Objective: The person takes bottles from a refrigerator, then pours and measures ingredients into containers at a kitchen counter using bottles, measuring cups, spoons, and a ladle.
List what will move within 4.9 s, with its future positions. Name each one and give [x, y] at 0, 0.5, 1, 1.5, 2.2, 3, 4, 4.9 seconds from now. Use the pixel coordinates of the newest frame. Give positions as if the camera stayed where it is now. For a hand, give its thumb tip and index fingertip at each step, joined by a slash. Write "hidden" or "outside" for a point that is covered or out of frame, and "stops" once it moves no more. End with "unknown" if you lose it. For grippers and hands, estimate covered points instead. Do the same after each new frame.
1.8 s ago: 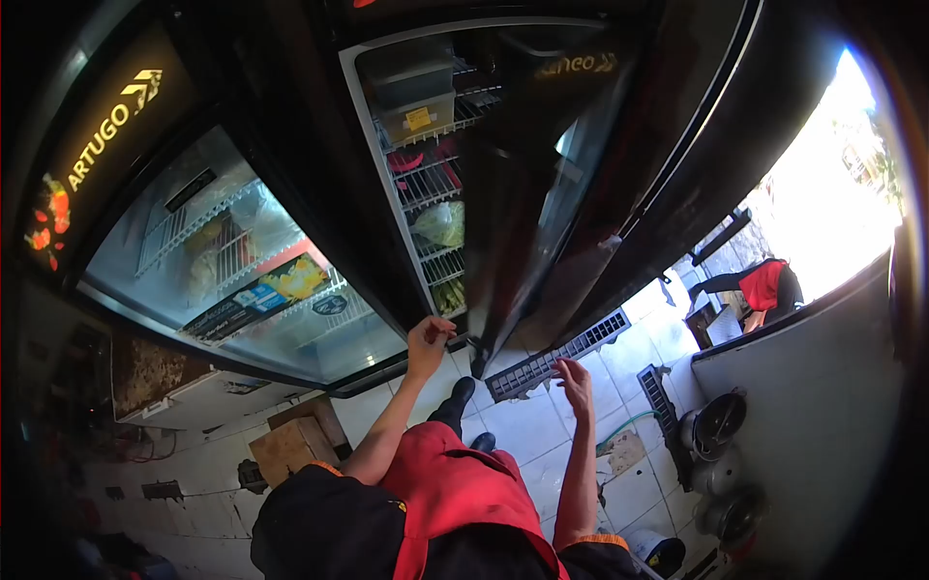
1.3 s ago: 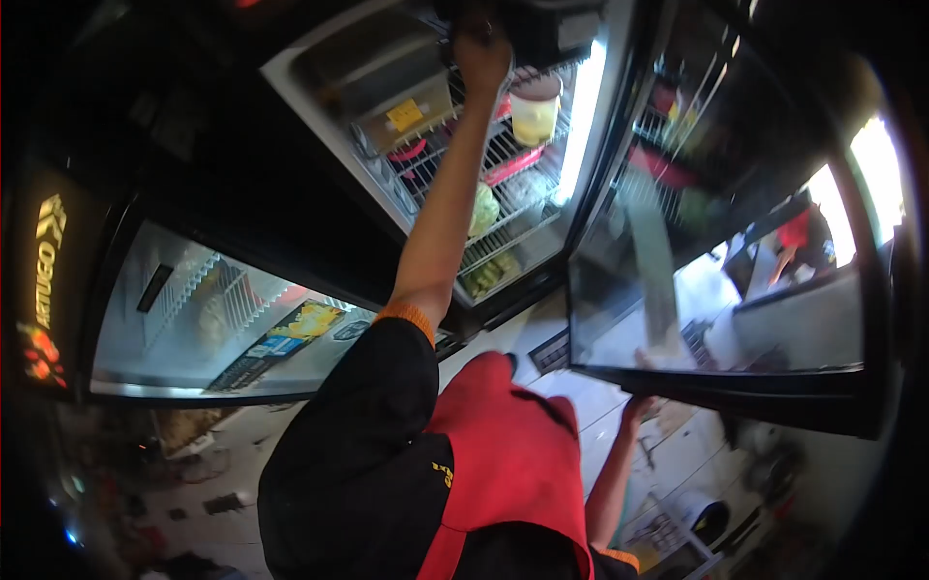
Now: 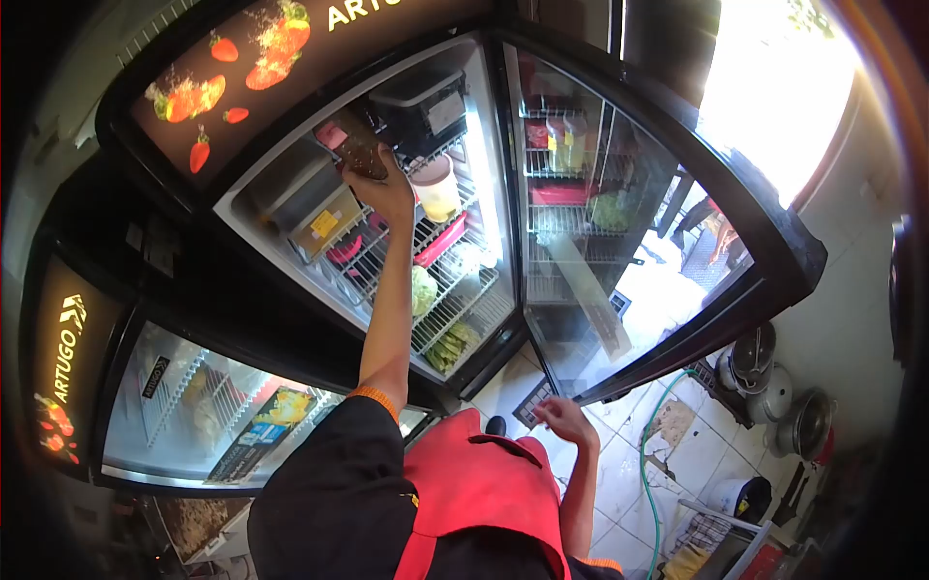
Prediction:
black-framed glass refrigerator door: [617, 232] [487, 247] stops
amber syrup bottle with pink label: [356, 148] [509, 246] [530, 398] [549, 453] [521, 445] [439, 527] outside hidden
white-capped bottle of pale yellow syrup: hidden hidden hidden hidden [365, 139] outside outside hidden
small white printed bottle cap: hidden hidden [530, 369] [545, 442] [508, 440] [421, 522] outside hidden
left hand: [381, 143]/[359, 150] [511, 275]/[516, 258] [374, 74]/[357, 74] [368, 68]/[352, 70] [390, 133]/[341, 137] outside outside unknown
right hand: [536, 406]/[538, 408] [501, 299]/[536, 255] [514, 421]/[534, 395] [546, 474]/[555, 443] [533, 462]/[519, 427] [457, 544]/[428, 534] outside unknown

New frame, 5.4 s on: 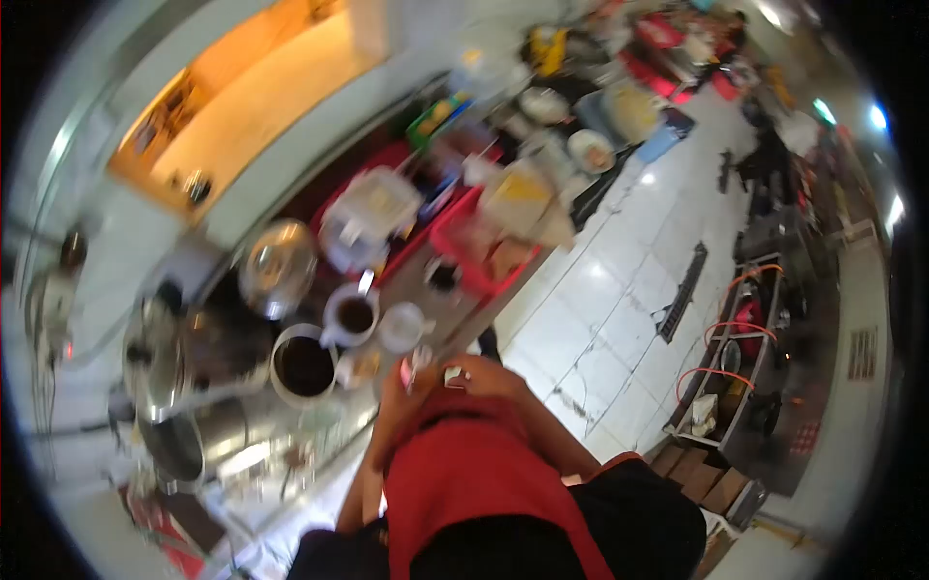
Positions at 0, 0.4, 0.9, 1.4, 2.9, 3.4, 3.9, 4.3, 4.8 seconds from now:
amber syrup bottle with pink label: [418, 370] [464, 326] [478, 333] [455, 384] [460, 404] [445, 382] [445, 348] [448, 334] [442, 321]
small white printed bottle cap: [422, 357] [435, 350] [450, 342] [464, 334] [446, 328] stops
small steel ladle: hidden hidden hidden hidden [461, 113] [470, 125] [482, 142] [490, 122] [456, 242]
left hand: [435, 376]/[415, 352] [485, 334]/[459, 318] [490, 351]/[470, 323] [474, 390]/[447, 373] [476, 397]/[450, 389] [462, 377]/[436, 367] [457, 351]/[432, 334] [462, 334]/[429, 318] [452, 330]/[425, 316]
right hand: [448, 379]/[443, 362] [469, 306]/[479, 294] [491, 307]/[485, 299] [469, 333]/[463, 334] [452, 119]/[459, 114] [494, 138]/[492, 139] [509, 144]/[504, 140] [500, 124]/[500, 118] [461, 210]/[459, 203]

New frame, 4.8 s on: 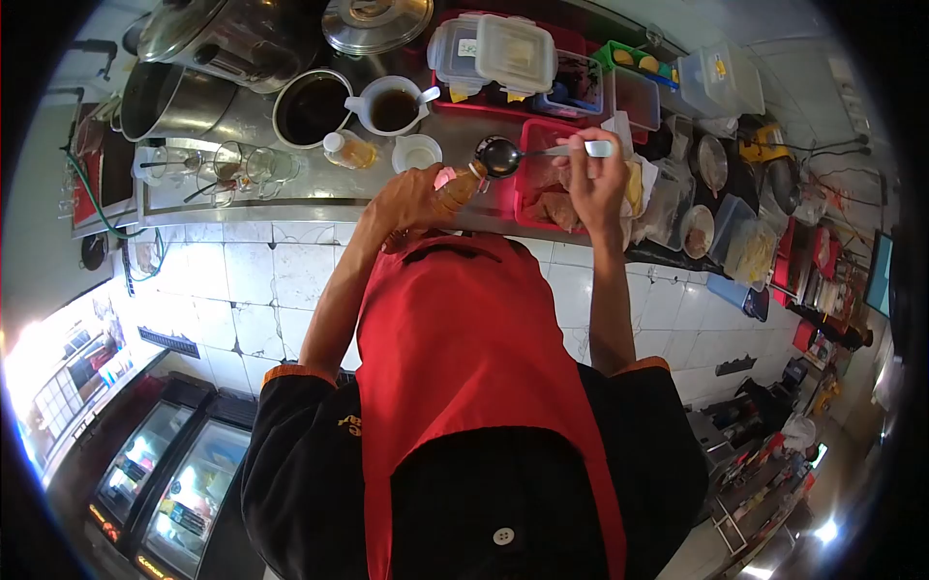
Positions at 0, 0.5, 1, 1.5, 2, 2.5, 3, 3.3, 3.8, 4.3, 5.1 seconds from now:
amber syrup bottle with pink label: [451, 193] [452, 184] [402, 183] [379, 183] stops
small steel ladle: [540, 152] [530, 151] [605, 182] [683, 132] [657, 110] [672, 151] [734, 197] [682, 272] [371, 359] [227, 330] hidden
translucent square plastic container: [634, 99] [634, 99] [634, 99] [634, 99] [634, 99] [643, 99] [697, 126] [614, 195] [292, 353] [183, 333] [88, 221]
metal fork: hidden hidden hidden hidden hidden [636, 105] [701, 128] [610, 188] [298, 347] [190, 331] hidden
left hand: [450, 209]/[444, 173] [447, 201]/[444, 178] [428, 204]/[424, 158] [408, 188]/[377, 158] [380, 236]/[373, 229] [450, 204]/[432, 205] [599, 190]/[608, 165] [556, 282]/[594, 256] [310, 383]/[299, 373] [203, 363]/[196, 358] [78, 232]/[84, 230]
right hand: [577, 137]/[582, 131] [553, 135]/[562, 130] [661, 151]/[655, 146] [671, 120]/[674, 127] [650, 100]/[657, 115] [661, 102]/[668, 114] [726, 132]/[733, 148] [664, 187]/[682, 199] [313, 326]/[339, 321] [189, 314]/[206, 307] [95, 180]/[96, 179]

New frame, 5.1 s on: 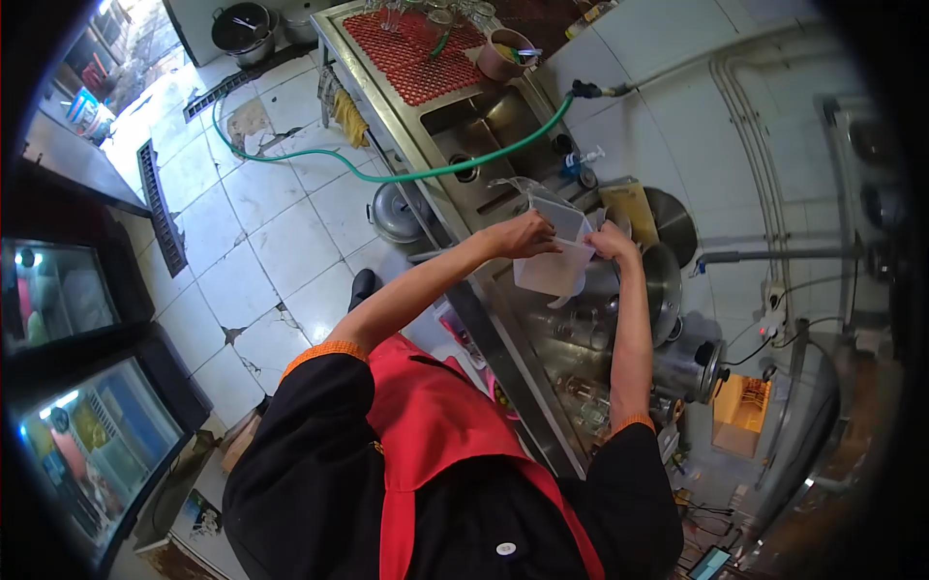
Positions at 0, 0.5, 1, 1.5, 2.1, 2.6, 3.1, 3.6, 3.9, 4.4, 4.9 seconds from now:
small steel ladle: hidden hidden hidden [521, 339] [655, 376] [657, 338] [657, 357] [666, 331] [651, 312] [645, 311] [649, 321]
translucent square plastic container: [555, 249] [548, 185] [557, 173] [564, 192] [575, 228] [617, 268] [589, 251] [596, 245] [564, 216] [548, 188] [574, 215]
metal fork: hidden hidden hidden [557, 201] [570, 233] [611, 271] [581, 252] hidden hidden hidden [564, 214]
translucent plastic measuring jug: [563, 278] [563, 278] [563, 278] [565, 280] [667, 317] [646, 295] [654, 306] [640, 276] [627, 252] [633, 252] [634, 259]
left hand: [560, 248]/[545, 244] [541, 168]/[531, 179] [537, 159]/[534, 175] [553, 209]/[546, 202] [550, 251]/[547, 242] [587, 286]/[587, 275] [567, 271]/[561, 261] [581, 272]/[570, 263] [560, 240]/[545, 233] [525, 160]/[521, 176] [563, 238]/[549, 229]
right hand: [584, 234]/[589, 240] [567, 168]/[570, 177] [599, 185]/[598, 208] [553, 292]/[565, 305] [679, 333]/[673, 334] [644, 301]/[643, 302] [666, 320]/[664, 321] [662, 291]/[663, 287] [652, 267]/[651, 264] [657, 273]/[651, 272] [656, 281]/[653, 281]

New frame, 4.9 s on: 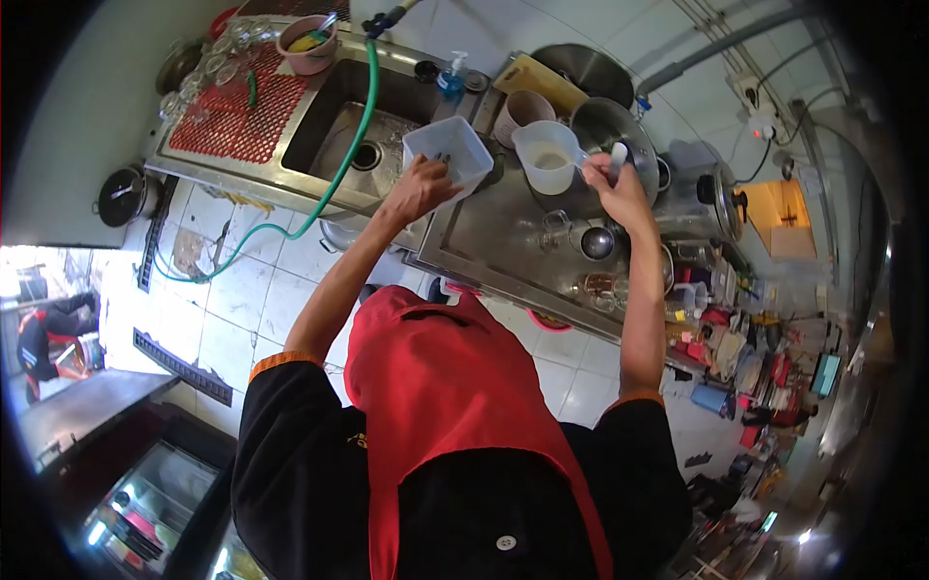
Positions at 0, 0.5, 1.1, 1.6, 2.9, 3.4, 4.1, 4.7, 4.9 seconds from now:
small steel ladle: [605, 215] [606, 224] [666, 237] [653, 202] [634, 234] [655, 202] [661, 219] [599, 230] [624, 226]
translucent square plastic container: [447, 159] [481, 187] [496, 200] [518, 218] [521, 202] [519, 200] [535, 199] stops
metal fork: [441, 162] [483, 191] [494, 205] [514, 214] [512, 217] [511, 208] [524, 205] [532, 214] [528, 217]
translucent plastic measuring jug: [547, 155] [525, 195] [640, 180] [605, 169] [584, 196] [631, 175] [629, 177] [600, 191] [594, 189]
left hand: [458, 187]/[438, 188] [481, 229]/[467, 228] [495, 234]/[481, 233] [518, 248]/[514, 224] [504, 192]/[495, 196] [497, 193]/[488, 199] [515, 188]/[505, 193] [524, 188]/[514, 195] [520, 193]/[511, 199]
right hand: [586, 165]/[585, 165] [537, 200]/[549, 192] [653, 171]/[654, 179] [615, 178]/[614, 174] [584, 216]/[584, 202] [619, 171]/[620, 173] [652, 188]/[649, 187] [603, 212]/[601, 201] [582, 224]/[588, 212]

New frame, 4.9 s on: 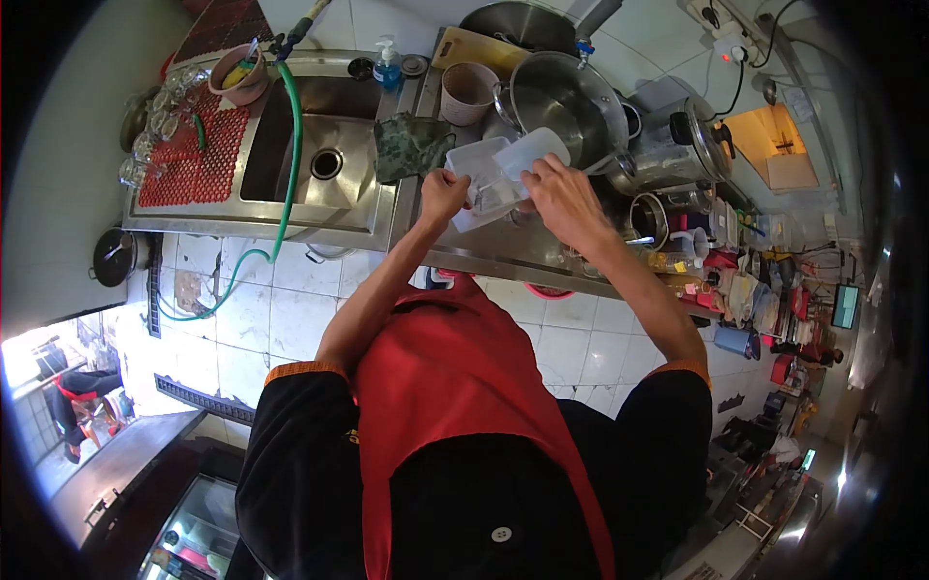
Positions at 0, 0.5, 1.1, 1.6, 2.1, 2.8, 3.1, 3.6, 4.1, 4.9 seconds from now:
small steel ladle: [584, 187] [639, 168] [622, 175] [621, 183] [517, 218] [630, 161] [625, 168] [637, 175] [642, 244] [642, 157]
translucent square plastic container: [482, 183] [480, 184] [486, 184] [497, 177] [471, 190] [467, 200] [466, 201] [482, 206] [518, 246] [548, 358]
metal fork: [479, 197] [470, 193] [477, 191] [490, 190] [477, 197] [463, 205] [466, 202] [485, 212] [518, 248] [552, 362]
translucent plastic measuring jug: [531, 157] [585, 130] [567, 139] [552, 149] [512, 170] [587, 136] [589, 125] [588, 133] [585, 224] [626, 143]
left hand: [466, 174]/[457, 182] [457, 181]/[448, 187] [462, 178]/[454, 186] [474, 172]/[464, 178] [455, 187]/[446, 192] [444, 209]/[434, 215] [445, 209]/[443, 217] [466, 219]/[464, 219] [501, 252]/[498, 259] [537, 384]/[536, 380]
right hand: [530, 197]/[534, 182] [594, 123]/[596, 124] [596, 135]/[595, 137] [594, 149]/[592, 146] [522, 209]/[527, 199] [597, 131]/[603, 129] [593, 140]/[592, 137] [624, 143]/[618, 136] [601, 239]/[603, 237] [604, 165]/[603, 161]

